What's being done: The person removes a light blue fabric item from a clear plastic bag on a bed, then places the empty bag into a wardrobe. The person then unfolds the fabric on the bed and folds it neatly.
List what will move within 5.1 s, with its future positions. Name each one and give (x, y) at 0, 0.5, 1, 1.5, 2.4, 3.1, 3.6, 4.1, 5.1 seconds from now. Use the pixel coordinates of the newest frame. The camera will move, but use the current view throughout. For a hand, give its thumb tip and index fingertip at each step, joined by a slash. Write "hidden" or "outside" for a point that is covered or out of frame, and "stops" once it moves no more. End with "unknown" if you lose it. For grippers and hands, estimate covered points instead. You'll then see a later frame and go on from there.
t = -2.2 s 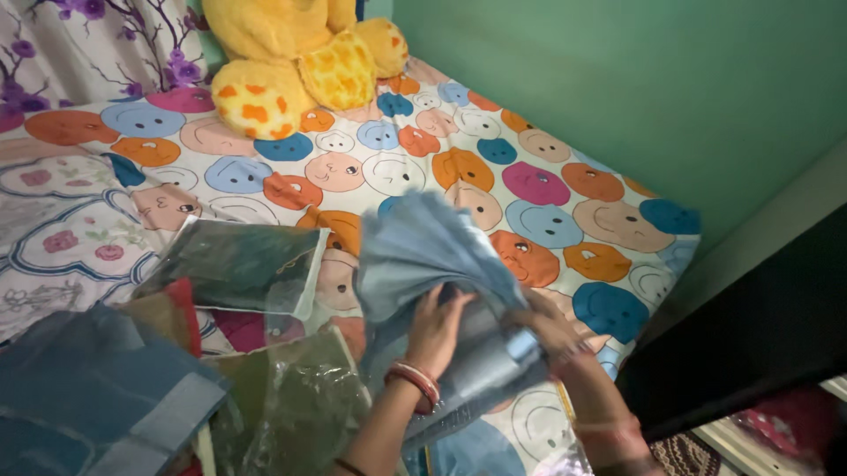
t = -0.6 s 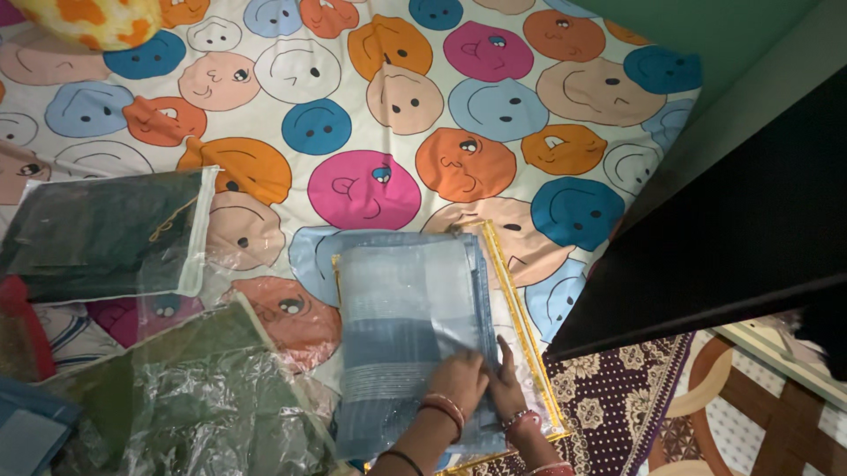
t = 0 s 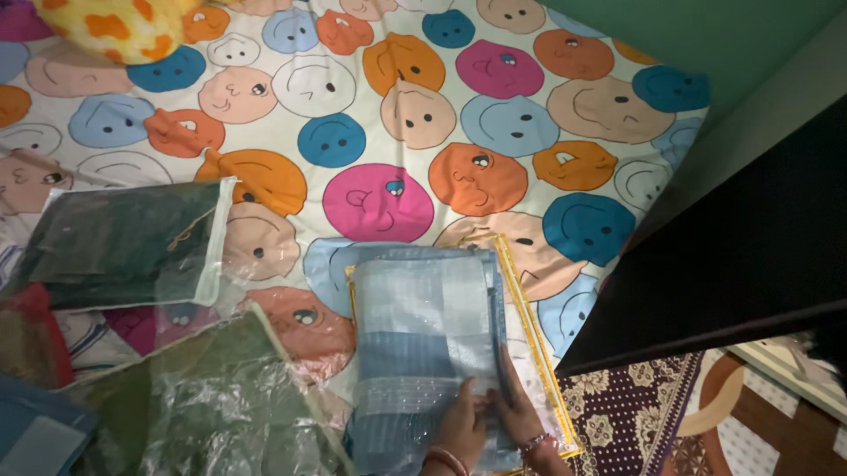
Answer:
light blue folded fabric: (426, 354) (423, 352) (424, 353) (434, 330) (438, 329) (470, 315) (552, 296) (551, 319) (551, 333)
clear plastic bag: (241, 386) (241, 386) (241, 386) (241, 386) (241, 386) (252, 371) (325, 208) (353, 293) (366, 309)
left hand: (480, 415)/(479, 377) (429, 403)/(414, 354) (387, 403)/(362, 379) (418, 399)/(406, 366) (461, 398)/(448, 385) (207, 330)/(210, 337) (271, 290)/(278, 284) (281, 341)/(292, 324) (360, 405)/(353, 369)
right hand: (492, 393)/(503, 349) (489, 395)/(467, 371) (480, 396)/(468, 377) (460, 390)/(456, 383) (459, 363)/(471, 372) (477, 364)/(503, 354) (549, 341)/(579, 344) (549, 354)/(577, 357) (551, 362)/(580, 364)

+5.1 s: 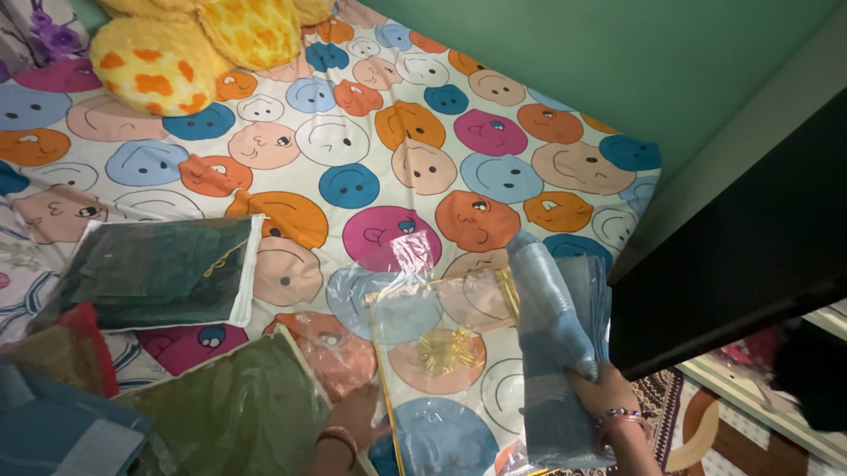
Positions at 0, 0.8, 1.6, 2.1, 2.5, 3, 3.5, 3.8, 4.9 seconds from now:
light blue folded fabric: (562, 346) (557, 341) (550, 331) (552, 329) (556, 340) (560, 364) (577, 383) (547, 394) (439, 422)
clear plastic bag: (381, 337) (377, 306) (355, 329) (341, 228) (369, 309) (398, 338) (394, 331) (398, 330) (382, 324)
left hand: (382, 428)/(374, 393) (358, 319)/(340, 333) (381, 355)/(393, 351) (350, 267)/(349, 243) (390, 373)/(400, 370) (415, 410)/(414, 399) (383, 408)/(391, 398) (384, 395)/(388, 394) (358, 341)/(412, 290)
right hand: (566, 371)/(590, 374) (561, 368)/(582, 368) (553, 358)/(576, 359) (553, 358)/(580, 360) (557, 361)/(582, 361) (570, 394)/(593, 391) (603, 442)/(616, 440) outside/(594, 454) outside/(543, 467)

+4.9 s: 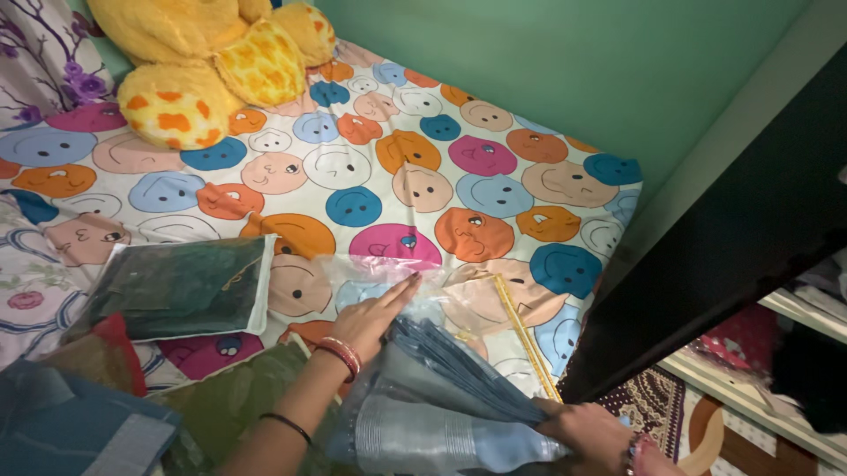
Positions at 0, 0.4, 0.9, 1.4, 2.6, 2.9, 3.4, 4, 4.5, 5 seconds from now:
light blue folded fabric: (443, 403) (479, 372) (455, 364) (453, 351) (380, 317) (400, 303) (430, 283) (427, 284) (400, 289) (443, 275)
clear plastic bag: (390, 304) (393, 287) (384, 288) (393, 278) (351, 284) (391, 290) (416, 270) (415, 277) (400, 282) (447, 274)
left hand: (367, 328)/(416, 280) (366, 347)/(411, 297) (379, 323)/(420, 272) (386, 323)/(444, 290) (448, 260)/(435, 246) (490, 322)/(489, 310) (373, 272)/(352, 269) (477, 318)/(432, 250) (517, 331)/(515, 315) (507, 402)/(506, 351)
right hand: (555, 464)/(541, 441) (544, 426)/(535, 391) (503, 430)/(510, 404) (493, 404)/(494, 387) (458, 418)/(443, 382) (454, 406)/(447, 377) (463, 387)/(462, 344) (468, 375)/(466, 345) (461, 364)/(461, 345) (466, 352)/(474, 339)

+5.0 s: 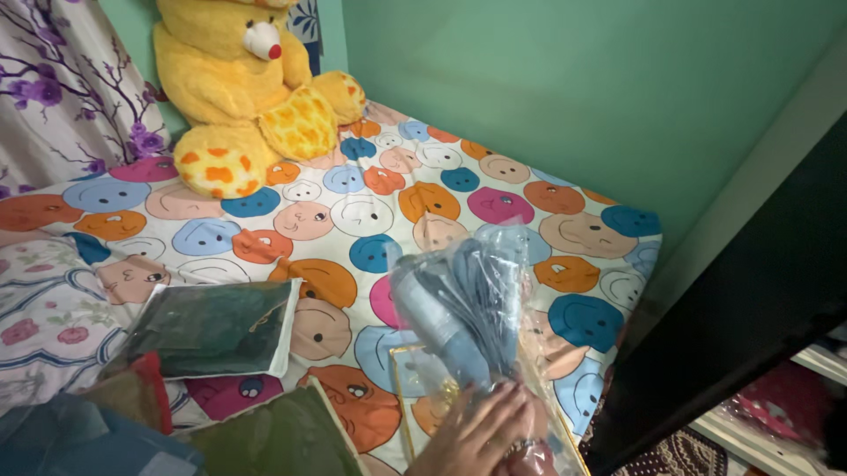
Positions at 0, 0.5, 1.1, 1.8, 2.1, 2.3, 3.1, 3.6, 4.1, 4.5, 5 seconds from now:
light blue folded fabric: (463, 324) (464, 326) (445, 369) (444, 412) (446, 418) (452, 420) (451, 413) (454, 410) (453, 417) (464, 422) (465, 422)
clear plastic bag: (466, 324) (465, 340) (451, 375) (446, 412) (448, 416) (454, 413) (459, 398) (463, 391) (458, 403) (465, 415) (464, 426)
left hand: (524, 465)/(523, 409) (492, 427)/(456, 362) (503, 468)/(517, 435) outside outside/(479, 475) outside (485, 469)/(474, 429) (473, 454)/(466, 423) (486, 461)/(477, 431) outside outside
right hand: (485, 406)/(493, 393) (477, 407)/(487, 393) (456, 435)/(469, 418) (475, 437)/(478, 416) (503, 440)/(495, 405) (519, 440)/(516, 404) (465, 380)/(465, 357) (469, 334)/(481, 313) (503, 437)/(518, 404) outside/(558, 446) outside

